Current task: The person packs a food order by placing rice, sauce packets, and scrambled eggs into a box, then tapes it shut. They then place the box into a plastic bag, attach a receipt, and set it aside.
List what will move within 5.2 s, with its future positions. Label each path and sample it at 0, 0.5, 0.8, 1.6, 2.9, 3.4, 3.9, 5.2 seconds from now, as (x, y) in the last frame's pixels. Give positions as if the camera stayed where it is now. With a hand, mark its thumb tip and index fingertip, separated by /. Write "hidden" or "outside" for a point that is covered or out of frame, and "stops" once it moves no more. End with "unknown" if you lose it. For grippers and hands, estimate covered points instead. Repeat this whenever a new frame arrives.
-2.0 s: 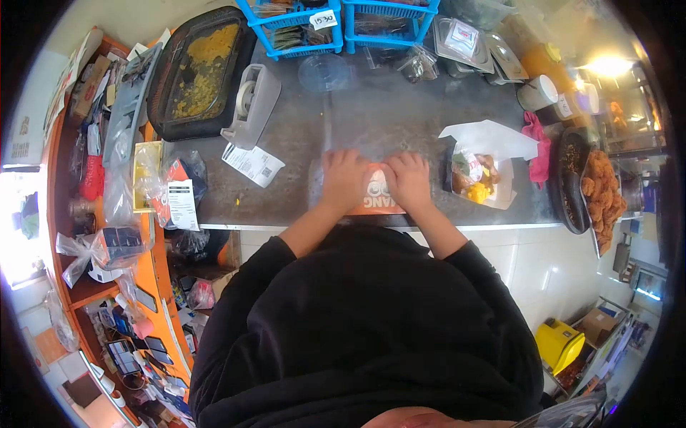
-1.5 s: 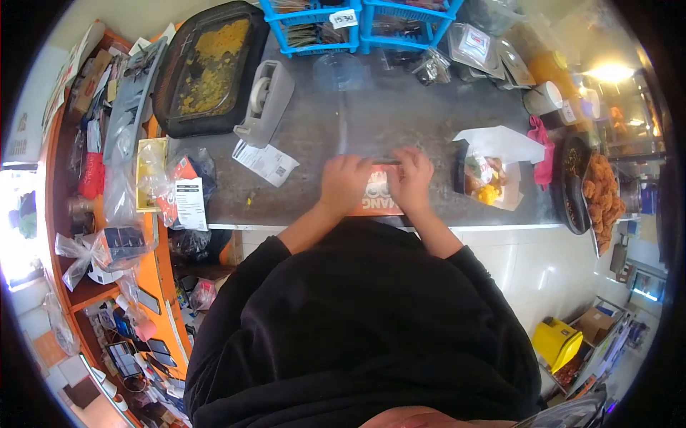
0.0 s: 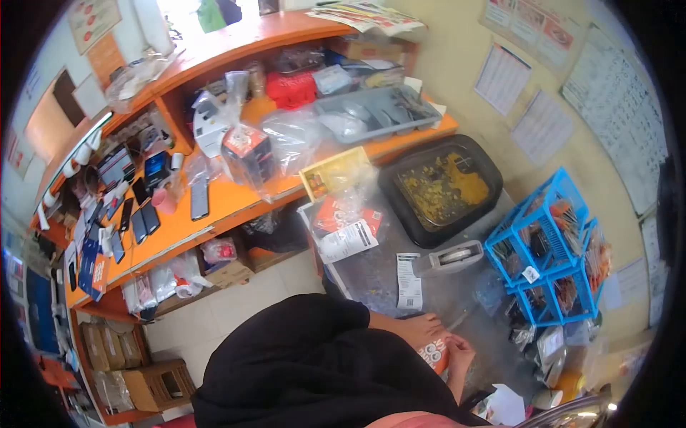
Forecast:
orange Mang Katsu food box: (431, 353) (442, 350) (468, 321) (469, 308) stops
orange Mang Katsu food box: (498, 409) (498, 409) (497, 407) (465, 386) (456, 383) (456, 383) (459, 384) hidden
left hand: (415, 358)/(448, 333) (425, 359)/(462, 335) (452, 340)/(484, 307) (442, 381)/(449, 368) (440, 361)/(447, 342) (442, 367)/(437, 353) (459, 371)/(472, 361) (403, 356)/(425, 334)
right hand: (449, 340)/(452, 336) (509, 361)/(511, 362) (518, 389)/(518, 397) (469, 427)/(470, 427) (468, 399)/(474, 396) (472, 397)/(471, 398) (472, 380)/(478, 376) (444, 257)/(439, 258)

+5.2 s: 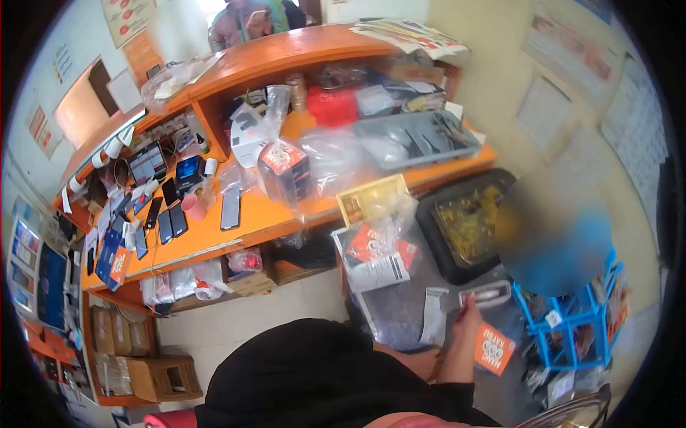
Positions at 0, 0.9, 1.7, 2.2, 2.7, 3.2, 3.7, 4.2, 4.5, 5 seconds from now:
clear plastic bag: hidden hidden hidden hidden (336, 159) (319, 144) (336, 186) (351, 207) (334, 189) (336, 205)
left hand: (418, 390)/(442, 370) (413, 391)/(448, 373) (419, 390)/(449, 375) (334, 197)/(336, 193) (287, 215)/(288, 211) (281, 198)/(284, 195) (326, 179)/(344, 183) (324, 195)/(344, 198) (329, 194)/(336, 189) (297, 203)/(293, 202)
right hand: (473, 295)/(468, 296) (452, 384)/(457, 379) (458, 382)/(460, 382) (384, 214)/(379, 208) (329, 174)/(326, 172) (340, 140)/(336, 139) (343, 194)/(346, 192) (393, 203)/(404, 198) (338, 208)/(349, 194) (382, 221)/(383, 222)

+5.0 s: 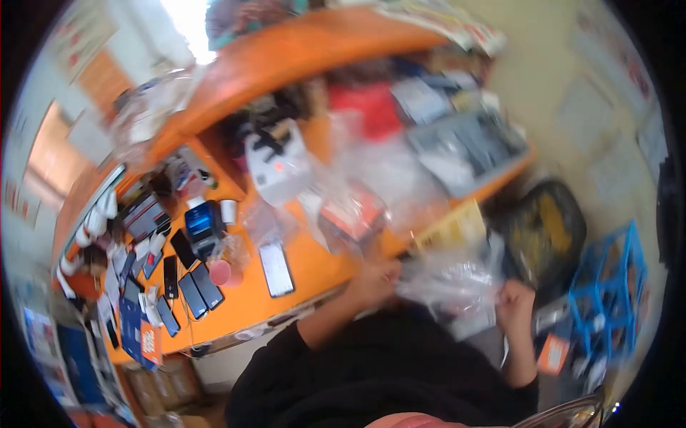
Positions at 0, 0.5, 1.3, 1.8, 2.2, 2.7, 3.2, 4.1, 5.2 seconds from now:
orange Mang Katsu food box: hidden (515, 392) (515, 392) (515, 392) (515, 392) (515, 392) (515, 392) (511, 393) (478, 314)
bagged food box with receipt: (462, 297) (462, 297) (478, 297) (500, 273) (455, 191) (307, 31) (305, 27) hidden hidden
clear plastic bag: (450, 284) (448, 337) (480, 377) (491, 368) (493, 338) (479, 293) (499, 282) (500, 295) (491, 313)
left hand: (393, 278)/(389, 280) (385, 305)/(388, 302) (490, 297)/(486, 279) (529, 215)/(526, 210) (485, 55)/(479, 55) outside (321, 12)/(317, 2) (494, 283)/(490, 284) (470, 284)/(470, 258)
right hand: (503, 298)/(508, 302) (492, 367)/(497, 357) (521, 404)/(521, 400) (528, 401)/(528, 397) (536, 369)/(534, 361) (530, 319)/(525, 312) (529, 311)/(529, 301) (497, 412)/(526, 378) (475, 331)/(473, 307)

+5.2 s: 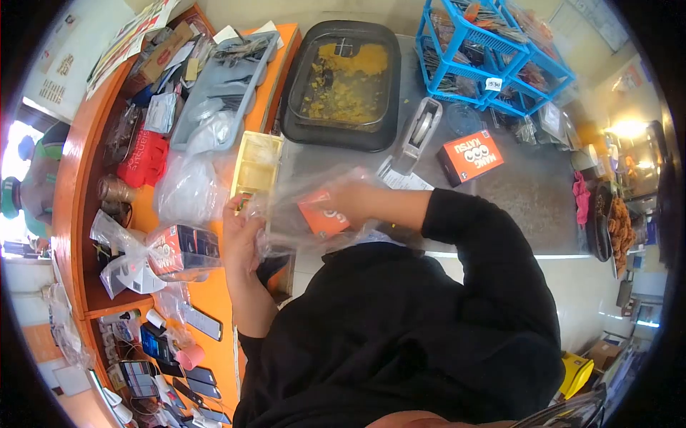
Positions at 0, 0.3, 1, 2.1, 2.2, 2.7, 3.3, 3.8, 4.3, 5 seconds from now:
orange Mang Katsu food box: (471, 156) (471, 156) (454, 175) (335, 202) (338, 200) (330, 189) (288, 203) (295, 235) (322, 187) (306, 190)
orange Mang Katsu food box: (327, 211) (340, 204) (340, 204) hidden hidden (357, 189) (342, 191) (346, 245) (350, 186) hidden
clear plastic bag: (316, 209) (324, 205) (328, 207) (321, 197) (320, 190) (326, 194) (323, 195) (300, 232) (312, 186) (295, 187)
white paper receipt: (405, 180) (405, 180) (405, 180) (405, 180) (405, 180) (405, 180) (405, 180) (405, 180) (393, 190) (334, 192)
left hand: (256, 217)/(239, 197) (259, 229)/(240, 212) (271, 224)/(262, 206) (244, 206)/(201, 176) (262, 200)/(215, 164) (338, 202)/(332, 182) (264, 150)/(280, 157) (250, 178)/(254, 183) (317, 181)/(311, 183) (314, 186)/(311, 174)
right hand: (344, 224)/(313, 211) (448, 155)/(442, 126) (465, 212)/(457, 146) (387, 142)/(382, 150) (361, 136)/(353, 145) (290, 236)/(291, 222) (353, 224)/(375, 205) (385, 197)/(386, 194) (407, 181)/(409, 178) (395, 161)/(398, 159)

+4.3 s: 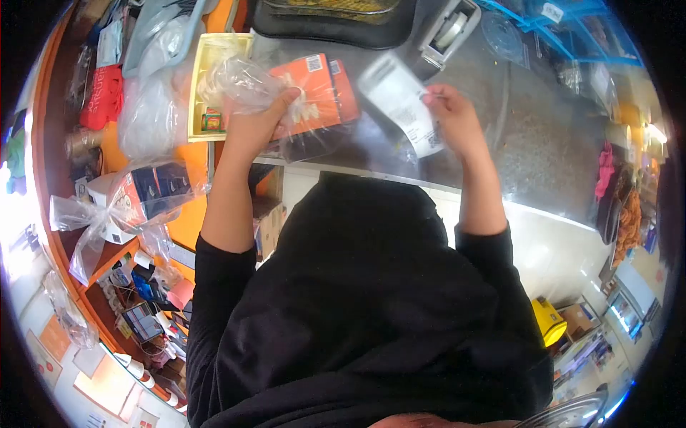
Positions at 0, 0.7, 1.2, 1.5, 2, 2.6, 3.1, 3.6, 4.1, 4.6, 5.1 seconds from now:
orange Mang Katsu food box: (301, 96) (278, 100) stops
clear plastic bag: (284, 98) (259, 102) (259, 103) (260, 103) (269, 105) (266, 105) (269, 106) (276, 109) (271, 107) (276, 101) (273, 111)
white paper receipt: (402, 105) (312, 109) (311, 110) (308, 112) (319, 108) (306, 120) (311, 113) (315, 116) (305, 113) stops
left hand: (290, 93)/(283, 93) (285, 100)/(283, 82) (287, 99)/(283, 102) (287, 101)/(282, 96) (293, 104)/(284, 84) (285, 107)/(282, 92) (293, 104)/(285, 87) (298, 112)/(291, 83) (284, 131)/(295, 104) (295, 123)/(294, 98) (295, 114)/(287, 88)
right hand: (423, 97)/(425, 91) (411, 69)/(415, 67) (430, 66)/(428, 69) (357, 73)/(361, 53) (307, 55)/(330, 28) (448, 48)/(446, 53) (367, 97)/(372, 111) (336, 68)/(340, 65) (175, 9)/(177, 7) (210, 29)/(219, 22) (225, 28)/(226, 29)

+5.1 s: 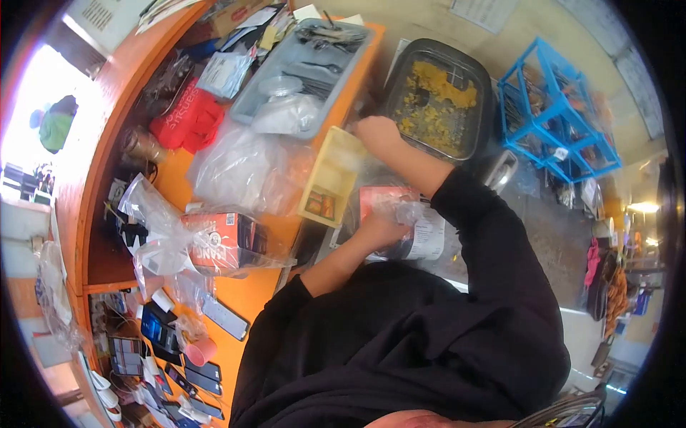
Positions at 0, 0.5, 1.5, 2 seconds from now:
clear plastic bag: (392, 216) (394, 207) (410, 227) (414, 220)
left hand: (413, 223)/(405, 202) (413, 208)/(411, 207) (413, 226)/(418, 217) (419, 214)/(418, 212)
right hand: (366, 134)/(364, 135) (425, 226)/(425, 221) (422, 212)/(422, 205) (436, 207)/(431, 204)

